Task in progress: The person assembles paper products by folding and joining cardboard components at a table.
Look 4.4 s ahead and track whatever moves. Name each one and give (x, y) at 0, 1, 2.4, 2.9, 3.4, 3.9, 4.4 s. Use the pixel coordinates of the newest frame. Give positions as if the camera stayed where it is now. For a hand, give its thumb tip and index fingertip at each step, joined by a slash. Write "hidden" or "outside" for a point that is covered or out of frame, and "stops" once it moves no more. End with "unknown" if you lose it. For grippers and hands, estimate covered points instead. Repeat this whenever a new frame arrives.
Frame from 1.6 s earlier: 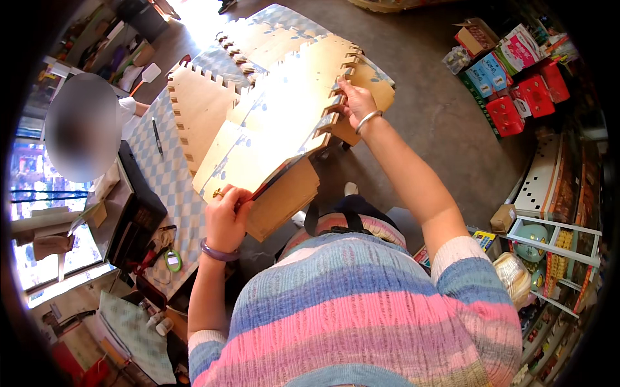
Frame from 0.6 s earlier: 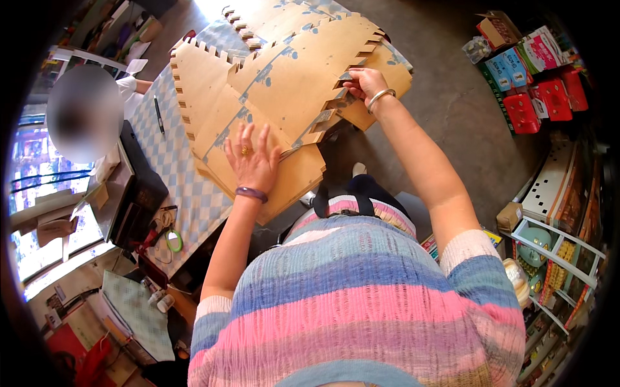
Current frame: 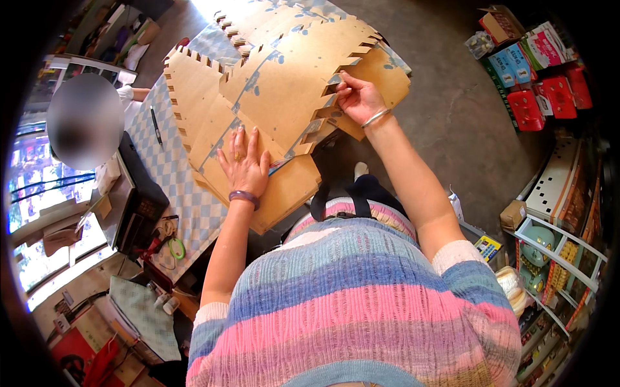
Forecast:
notched cardboard sheet with printed face: (286, 99) (283, 100) (285, 99) (280, 98) (279, 79) outside (433, 153)
right hand: (343, 73)/(345, 75) (341, 75)/(343, 70) (346, 79)/(346, 70) (294, 170)/(291, 170) (276, 134)/(276, 135) (517, 47)/(511, 32) (494, 162)/(494, 161)

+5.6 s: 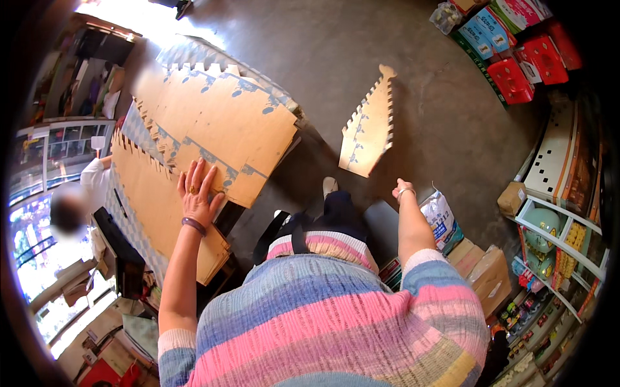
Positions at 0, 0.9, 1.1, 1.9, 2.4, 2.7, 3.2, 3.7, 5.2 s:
notched cardboard sheet with printed face: (157, 208) (157, 208) (157, 208) (167, 221) (164, 223) (161, 228) (160, 231) (160, 226) (165, 230)
left hand: (221, 196)/(214, 170) (190, 246)/(169, 238) (199, 251)/(179, 240) (201, 248)/(181, 239) (163, 248)/(158, 240) (148, 248)/(142, 237) (148, 252)/(143, 240) (150, 247)/(145, 236) (169, 244)/(163, 239)
right hand: (396, 176)/(395, 183) (201, 191)/(197, 176) (199, 173)/(194, 155) (193, 167)/(190, 156) (178, 173)/(177, 166) (183, 180)/(178, 165) (186, 175)/(175, 167) (187, 172)/(177, 165) (193, 191)/(189, 191)

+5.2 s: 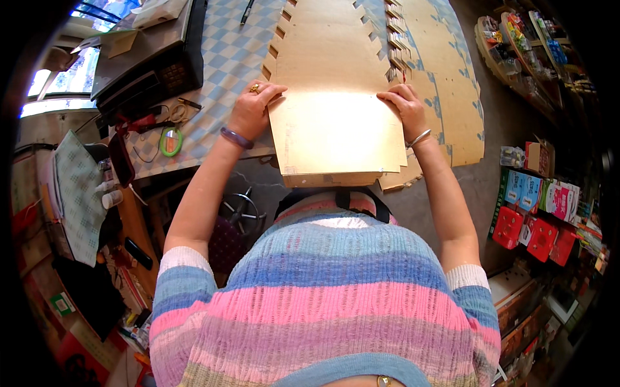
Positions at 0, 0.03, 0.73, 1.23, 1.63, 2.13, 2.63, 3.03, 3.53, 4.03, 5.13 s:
notched cardboard sheet with printed face: (331, 92) (332, 92) (334, 58) (331, 62) (333, 57) (326, 54) (324, 53) (327, 53) (331, 46) (312, 31) (366, 76)
left hand: (281, 101)/(284, 90) (282, 101)/(284, 89) (289, 86)/(274, 75) (293, 84)/(274, 53) (334, 79)/(331, 52) (300, 78)/(303, 53) (341, 79)/(344, 53) (310, 83)/(315, 58) (282, 72)/(268, 41) (254, 77)/(241, 60) (312, 128)/(314, 122)
right hand: (385, 101)/(382, 96) (385, 101)/(382, 96) (370, 87)/(387, 78) (368, 89)/(395, 59) (345, 74)/(347, 48) (359, 66)/(350, 49) (360, 67)/(355, 50) (354, 66)/(355, 53) (379, 59)/(393, 45) (380, 41)/(381, 35) (352, 127)/(349, 124)

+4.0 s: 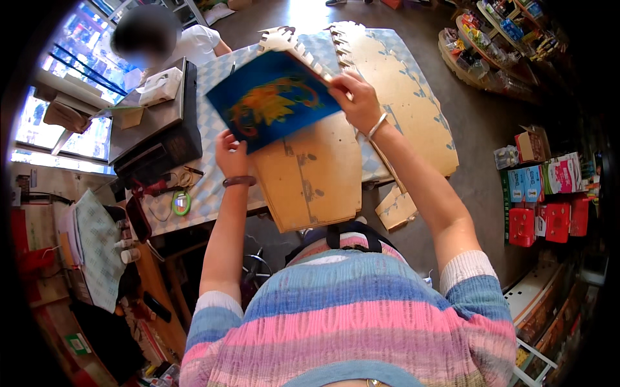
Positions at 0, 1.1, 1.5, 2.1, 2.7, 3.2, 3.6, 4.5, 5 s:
notched cardboard sheet with printed face: (279, 97) (332, 124) (334, 124) (343, 117) (341, 113) (333, 114) (334, 112) (337, 112) (347, 116)
left hand: (243, 143)/(230, 129) (296, 179)/(297, 174) (296, 170)/(288, 168) (325, 156)/(326, 135) (316, 152)/(314, 131) (300, 153)/(299, 133) (302, 154)/(301, 133) (295, 156)/(296, 137) (295, 173)/(292, 170)
right hand: (331, 92)/(331, 87) (329, 172)/(326, 169) (325, 163)/(327, 158) (330, 166)/(339, 155) (319, 138)/(316, 129) (309, 144)/(301, 129) (323, 146)/(312, 137) (314, 147)/(310, 141) (309, 181)/(309, 180)

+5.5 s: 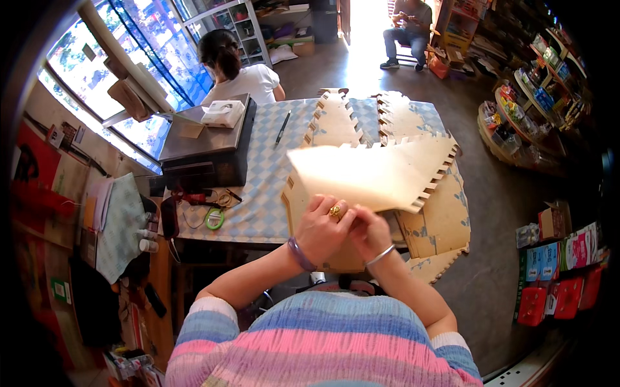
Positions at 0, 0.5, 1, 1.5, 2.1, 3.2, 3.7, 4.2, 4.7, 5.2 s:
notched cardboard sheet with printed face: (373, 176) (548, 163) (499, 290) (465, 279) (444, 268) (408, 270) stops
notched cardboard sheet with printed face: (334, 131) (334, 131) (334, 131) (334, 131) (334, 131) (334, 131) (334, 131) (334, 131) (323, 201) (326, 199)
left hand: (345, 224)/(351, 212) (359, 230)/(371, 209) (404, 215)/(413, 199) (400, 206)/(409, 191) (401, 207)/(406, 191) (312, 215)/(306, 194) (314, 225)/(310, 202) (317, 225)/(310, 202) (300, 212)/(295, 195) (286, 184)/(291, 175)
right hand: (357, 206)/(356, 205) (557, 203)/(558, 188) (493, 311)/(496, 308) (470, 290)/(469, 287) (435, 291)/(435, 292) (394, 210)/(391, 202) (388, 192)/(389, 189) (389, 189)/(390, 183) (373, 189)/(377, 190) (384, 188)/(384, 187)

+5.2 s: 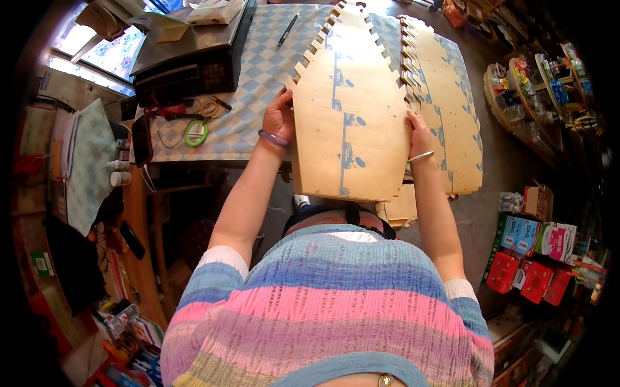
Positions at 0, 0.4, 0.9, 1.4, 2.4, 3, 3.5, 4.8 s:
notched cardboard sheet with printed face: (349, 111) (356, 114) (354, 110) (353, 114) (349, 105) (348, 116) (350, 113) (348, 88)
left hand: (287, 92)/(295, 82) (288, 89)/(298, 75) (289, 84)/(300, 70) (294, 101)/(298, 95) (304, 118)/(310, 113) (298, 122)/(305, 118) (302, 115)/(303, 109) (305, 110)/(300, 76)
right hand: (401, 114)/(400, 113) (421, 114)/(413, 96) (419, 113)/(413, 99) (409, 129)/(419, 102) (393, 133)/(392, 129) (391, 135)/(388, 130) (390, 135)/(390, 130) (374, 111)/(380, 85)

